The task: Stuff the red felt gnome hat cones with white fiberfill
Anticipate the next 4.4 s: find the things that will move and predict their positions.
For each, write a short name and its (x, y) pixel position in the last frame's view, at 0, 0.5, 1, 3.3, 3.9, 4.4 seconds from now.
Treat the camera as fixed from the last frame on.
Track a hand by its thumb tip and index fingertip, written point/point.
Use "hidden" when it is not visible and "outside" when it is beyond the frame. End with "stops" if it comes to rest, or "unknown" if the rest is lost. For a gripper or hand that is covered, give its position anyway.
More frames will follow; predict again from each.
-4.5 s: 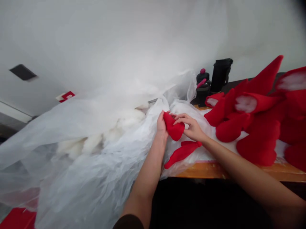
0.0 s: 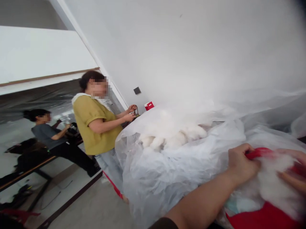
red felt hat cone: (268, 155) (264, 154) (271, 149) (257, 141) (273, 145) (264, 148)
wad of white fiberfill: hidden hidden hidden (264, 156) (285, 166) (280, 168)
left hand: (262, 163)/(253, 159) (288, 172)/(282, 167) (267, 161)/(265, 154) (259, 153)/(253, 154) (268, 162)/(263, 146) (248, 152)/(244, 154)

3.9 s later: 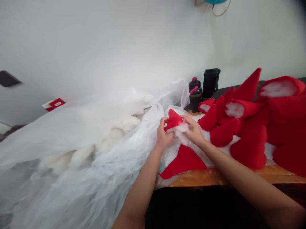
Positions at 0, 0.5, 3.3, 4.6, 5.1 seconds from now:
red felt hat cone: (174, 120) (171, 123) (166, 129) (163, 128) (151, 125)
wad of white fiberfill: (180, 130) (178, 133) (181, 135) (176, 132) (162, 126)
left hand: (174, 131)/(170, 122) (165, 129)/(163, 132) (161, 124)/(166, 120) (163, 120)/(167, 124) (151, 118)/(154, 119)
right hand: (180, 128)/(183, 127) (183, 129)/(186, 129) (175, 137)/(175, 143) (167, 142)/(167, 138) (175, 129)/(175, 127)

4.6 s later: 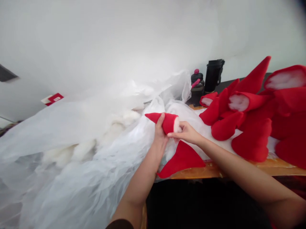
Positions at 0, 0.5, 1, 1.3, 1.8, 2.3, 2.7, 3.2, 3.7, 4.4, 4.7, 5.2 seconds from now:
red felt hat cone: (164, 122) (152, 119) (160, 120) (166, 120) (173, 110) (171, 114) (174, 115) (182, 112) (174, 115) (173, 114) (173, 111) (182, 115)
wad of white fiberfill: (177, 125) (163, 120) (174, 124) (182, 126) (180, 121) (174, 123) (177, 123) (184, 115) (176, 126) (176, 123) (178, 120) (180, 122)
left hand: (164, 113)/(168, 118) (151, 112)/(154, 113) unknown
right hand: (168, 136)/(168, 131) (176, 122)/(177, 121) (172, 125)/(174, 110) (175, 127)/(173, 118) (179, 122)/(181, 111) (177, 125)/(180, 120) (180, 121)/(184, 121) (183, 115)/(185, 108) (182, 125)/(182, 123) (181, 124)/(188, 125) (184, 114)/(185, 115) (180, 114)/(182, 112)

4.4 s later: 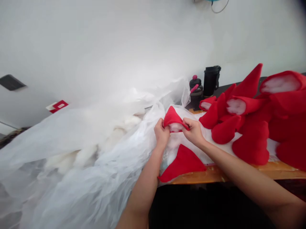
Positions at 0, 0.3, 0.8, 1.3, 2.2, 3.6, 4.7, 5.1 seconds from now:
red felt hat cone: (173, 119) (173, 116) (182, 120) (186, 120) (179, 119) (189, 117) (187, 116) (193, 113)
wad of white fiberfill: (176, 127) (178, 124) (180, 126) (182, 128) hidden (185, 119) (180, 119) (187, 113)
left hand: (169, 126)/(165, 127) (170, 127)/(166, 127) (170, 126)/(171, 127) (176, 126)/(178, 124) (168, 125)/(167, 123) (160, 123)/(160, 120) (176, 125)/(177, 125) (162, 123)/(162, 119)
right hand: (181, 129)/(188, 129) (183, 119)/(185, 120) (180, 119)/(182, 116) (189, 110)/(182, 115) (184, 117)/(183, 114) (194, 106)/(187, 109) (190, 109)/(190, 108) (199, 105)/(194, 105)

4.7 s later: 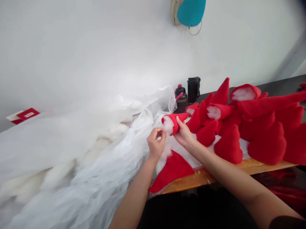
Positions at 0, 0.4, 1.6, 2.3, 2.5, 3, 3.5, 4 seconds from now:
red felt hat cone: (174, 122) (179, 119) (171, 126) (204, 88) (194, 100) stops
red felt hat cone: (172, 170) (172, 170) (172, 170) (172, 170) (172, 170) (172, 170) (169, 178) (167, 135)
wad of white fiberfill: (168, 125) (174, 119) hidden (193, 83) hidden hidden hidden hidden
left hand: (164, 132)/(164, 132) (150, 130)/(150, 127) (166, 128)/(167, 125) (166, 129)/(168, 129) (166, 128)/(167, 129) (156, 125)/(158, 127) (160, 127)/(161, 131) (148, 125)/(151, 129)
right hand: (176, 116)/(176, 115) (184, 112)/(180, 112) (170, 122)/(173, 118) (207, 93)/(200, 97) (186, 104)/(182, 107) (177, 160)/(167, 158) (175, 158)/(168, 162) (171, 124)/(174, 125)

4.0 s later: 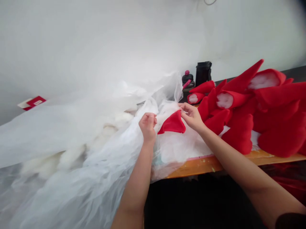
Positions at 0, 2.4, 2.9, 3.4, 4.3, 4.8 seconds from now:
red felt hat cone: (173, 124) hidden (175, 128) (167, 128) (166, 115) (165, 117)

